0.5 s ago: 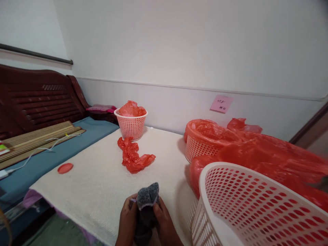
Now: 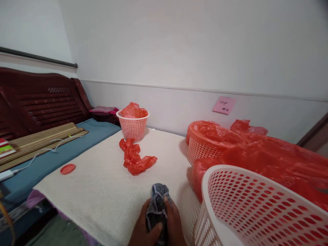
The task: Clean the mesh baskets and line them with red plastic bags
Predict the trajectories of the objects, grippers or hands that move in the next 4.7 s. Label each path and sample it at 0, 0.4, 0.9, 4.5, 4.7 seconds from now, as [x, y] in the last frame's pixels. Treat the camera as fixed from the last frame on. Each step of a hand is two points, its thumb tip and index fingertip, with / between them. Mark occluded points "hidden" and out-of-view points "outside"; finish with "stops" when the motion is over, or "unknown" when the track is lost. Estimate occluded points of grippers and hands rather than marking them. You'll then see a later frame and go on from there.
blue-gray cleaning cloth: [157, 208] [154, 203] [150, 201] [148, 210] [147, 209]
left hand: [158, 221]/[152, 200] [147, 207]/[147, 201] [139, 200]/[141, 199] unknown
right hand: [165, 196]/[159, 197] [166, 197]/[159, 199] [161, 199]/[159, 205] [152, 221]/[160, 206] [155, 220]/[155, 205]

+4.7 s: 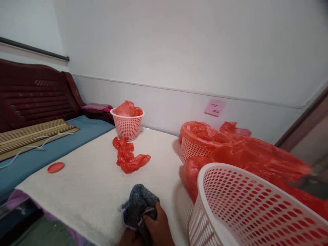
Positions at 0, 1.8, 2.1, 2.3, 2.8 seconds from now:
blue-gray cleaning cloth: [139, 206] [144, 191] [142, 191] [142, 194] [144, 199]
red plastic bag: [131, 162] [110, 165] [104, 167] stops
left hand: [146, 233]/[146, 226] [111, 175]/[113, 172] [120, 190]/[117, 177] unknown
right hand: [148, 216]/[148, 201] [143, 211]/[147, 196] [142, 209]/[145, 194] [144, 206]/[145, 195] [154, 210]/[151, 201]

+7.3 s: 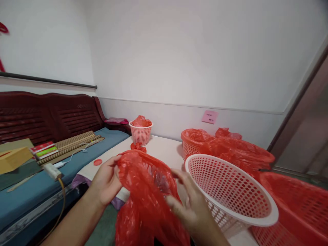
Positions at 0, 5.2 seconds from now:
red plastic bag: [148, 202] [178, 217]
left hand: [126, 160]/[129, 152] [161, 220]/[161, 216]

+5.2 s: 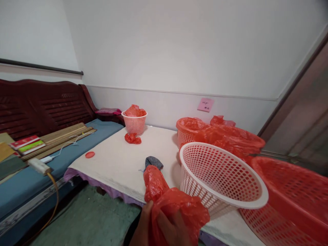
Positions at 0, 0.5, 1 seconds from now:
red plastic bag: [172, 207] [165, 214] [160, 214]

